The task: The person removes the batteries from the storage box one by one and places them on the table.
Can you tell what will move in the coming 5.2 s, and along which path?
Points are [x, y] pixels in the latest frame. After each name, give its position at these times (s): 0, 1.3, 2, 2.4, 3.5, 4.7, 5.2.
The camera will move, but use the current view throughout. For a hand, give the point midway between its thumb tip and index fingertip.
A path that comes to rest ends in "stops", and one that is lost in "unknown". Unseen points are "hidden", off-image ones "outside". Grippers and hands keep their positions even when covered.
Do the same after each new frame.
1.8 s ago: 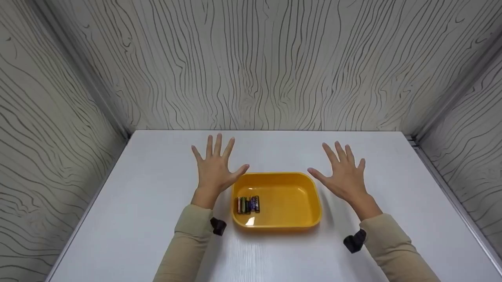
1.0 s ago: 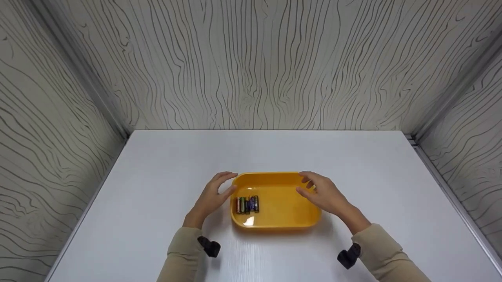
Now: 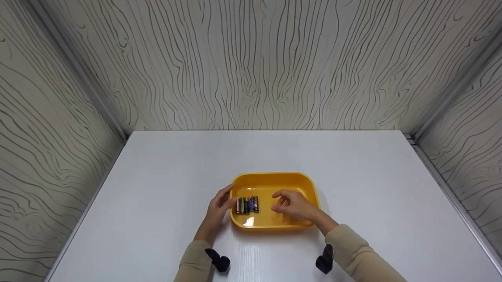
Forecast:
dark gray battery: [256, 204] [256, 204] [255, 204] [256, 204] [270, 207] [310, 204] [328, 200]
right hand: [278, 209] [262, 210] [260, 212] [261, 213] [274, 217] [314, 212] [332, 208]

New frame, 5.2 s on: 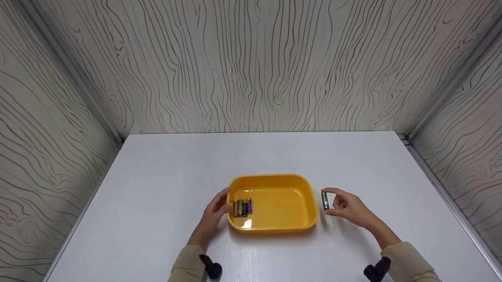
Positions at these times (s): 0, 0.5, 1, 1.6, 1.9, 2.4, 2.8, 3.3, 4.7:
right hand: [328, 209] [329, 211] [325, 214] [326, 216] [326, 216] [326, 206] [320, 196] [305, 196] [267, 215]

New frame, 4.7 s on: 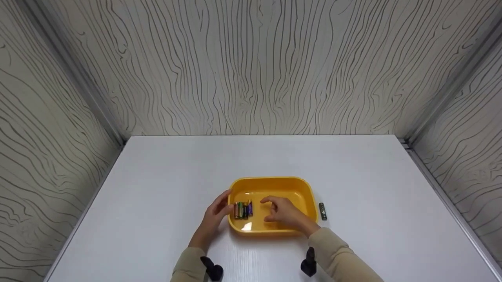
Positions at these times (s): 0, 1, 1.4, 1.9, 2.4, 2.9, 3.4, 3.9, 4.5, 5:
blue and yellow battery: [250, 208] [250, 208] [250, 209] [250, 209] [252, 208] [250, 207] [259, 202] [267, 202] [279, 204] [295, 204]
right hand: [268, 218] [256, 215] [254, 214] [255, 216] [255, 214] [255, 214] [263, 209] [270, 210] [282, 212] [298, 211]

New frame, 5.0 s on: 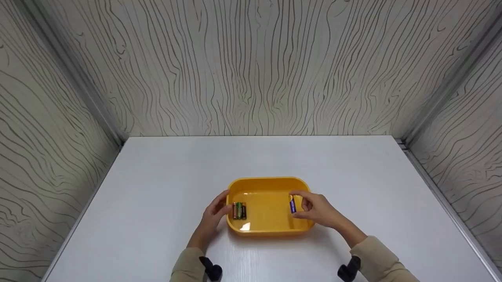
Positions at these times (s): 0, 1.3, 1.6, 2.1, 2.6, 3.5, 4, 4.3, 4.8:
blue and yellow battery: [293, 204] [326, 206] [328, 210] stops
right hand: [296, 211] [330, 213] [331, 217] [331, 217] [330, 218] [330, 213] [316, 205] [307, 205] [284, 211]

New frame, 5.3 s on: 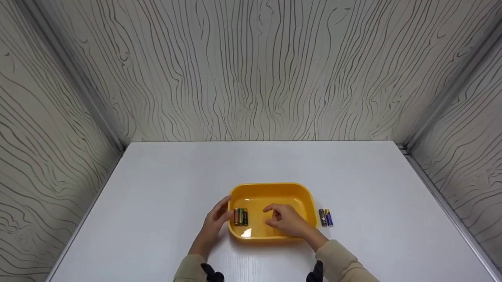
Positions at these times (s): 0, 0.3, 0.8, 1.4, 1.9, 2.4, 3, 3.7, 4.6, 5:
black and copper battery: [246, 216] [246, 216] [246, 216] [246, 216] [246, 215] [248, 214] [253, 213] [272, 211] [302, 212] [315, 209]
right hand: [270, 223] [261, 224] [256, 221] [252, 223] [250, 224] [252, 223] [256, 220] [274, 218] [305, 219] [319, 217]

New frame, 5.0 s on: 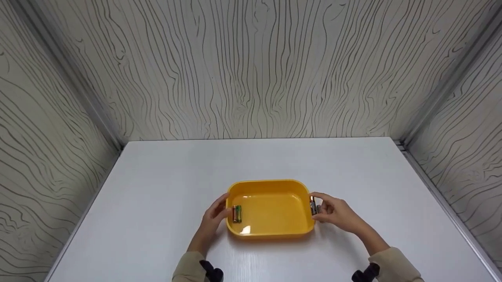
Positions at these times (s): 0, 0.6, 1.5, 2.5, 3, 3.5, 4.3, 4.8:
black and copper battery: [313, 205] [328, 206] [333, 212] stops
right hand: [316, 213] [331, 213] [335, 219] [335, 220] [333, 215] [319, 209] [286, 211] [272, 220]

